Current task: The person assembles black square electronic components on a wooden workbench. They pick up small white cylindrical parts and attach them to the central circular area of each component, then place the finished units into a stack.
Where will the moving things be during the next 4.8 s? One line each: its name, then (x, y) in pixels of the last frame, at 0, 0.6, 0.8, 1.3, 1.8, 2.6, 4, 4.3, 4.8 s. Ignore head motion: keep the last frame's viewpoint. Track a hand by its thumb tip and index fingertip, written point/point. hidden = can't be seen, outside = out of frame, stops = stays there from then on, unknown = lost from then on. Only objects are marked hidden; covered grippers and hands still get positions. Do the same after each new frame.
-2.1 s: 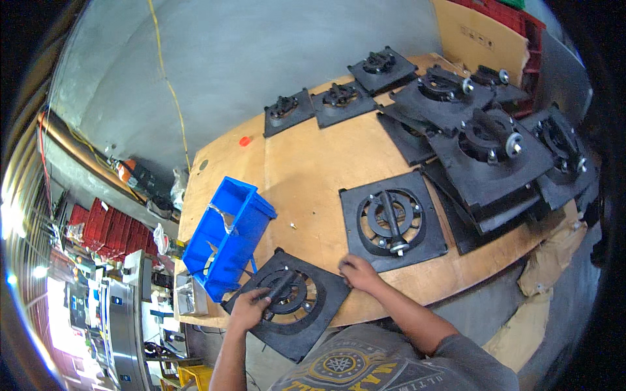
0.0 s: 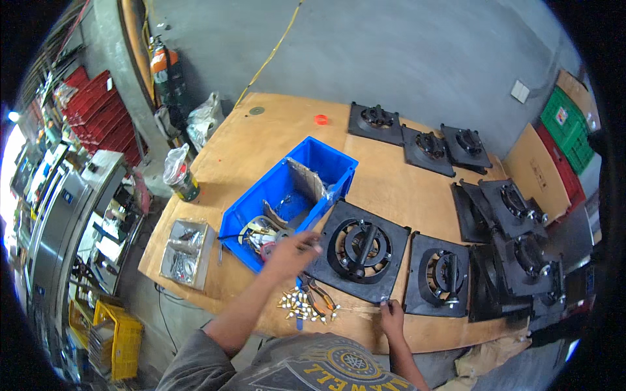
round silver metal disc: hidden hidden hidden hidden hidden hidden (329, 278) (340, 299) (332, 299)
small brass fitting with white tape: hidden hidden hidden hidden hidden hidden (357, 294) (346, 296) (332, 302)
left hand: (324, 254)/(322, 240) (338, 248)/(341, 237) (333, 278)/(337, 268) (327, 176)/(329, 172) (323, 191)/(317, 188) (329, 196)/(323, 197) (323, 278)/(327, 265) (335, 300)/(337, 287) (328, 303)/(329, 289)
right hand: (382, 303)/(384, 307) (367, 315)/(365, 318) (348, 310)/(348, 312) (349, 314)/(350, 316) (372, 339)/(367, 344) (370, 327)/(369, 331) (357, 297)/(354, 294) (345, 303)/(346, 293) (335, 309)/(332, 296)

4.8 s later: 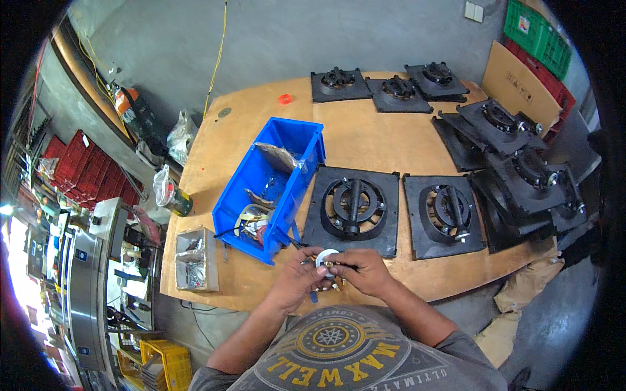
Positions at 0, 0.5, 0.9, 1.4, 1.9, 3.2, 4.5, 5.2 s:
round silver metal disc: (328, 262) (316, 267) (322, 262) (324, 267) (329, 262) (325, 245) (344, 243) (343, 235)
small brass fitting with white tape: (328, 265) (314, 268) (322, 266) (325, 272) (328, 268) (328, 256) (343, 248) (343, 241)
left hand: (323, 266)/(323, 253) (311, 272)/(315, 257) (325, 271)/(323, 258) (330, 276)/(328, 263) (330, 274)/(319, 251) (329, 264)/(321, 245) (342, 250)/(335, 239) (344, 243)/(333, 233)
right hand: (332, 271)/(327, 259) (354, 263)/(347, 252) (337, 272)/(335, 263) (338, 275)/(333, 267) (337, 273)/(334, 265) (337, 257)/(332, 250) (351, 249)/(352, 242) (350, 236)/(352, 231)

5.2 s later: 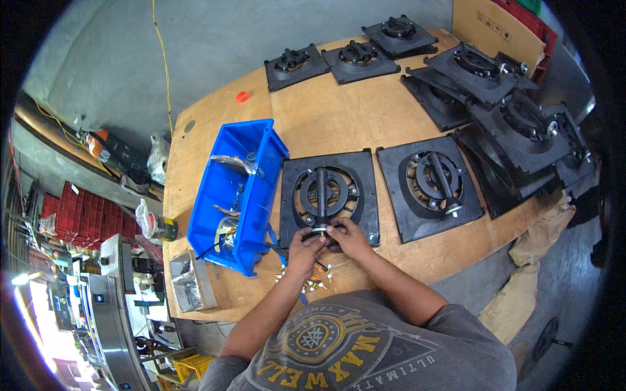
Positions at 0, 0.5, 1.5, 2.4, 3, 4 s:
left hand: (323, 238)/(311, 229) (327, 238)/(314, 225) (333, 236)/(316, 223) (321, 235)/(333, 240) (330, 234)/(328, 239) (328, 231)/(336, 235)

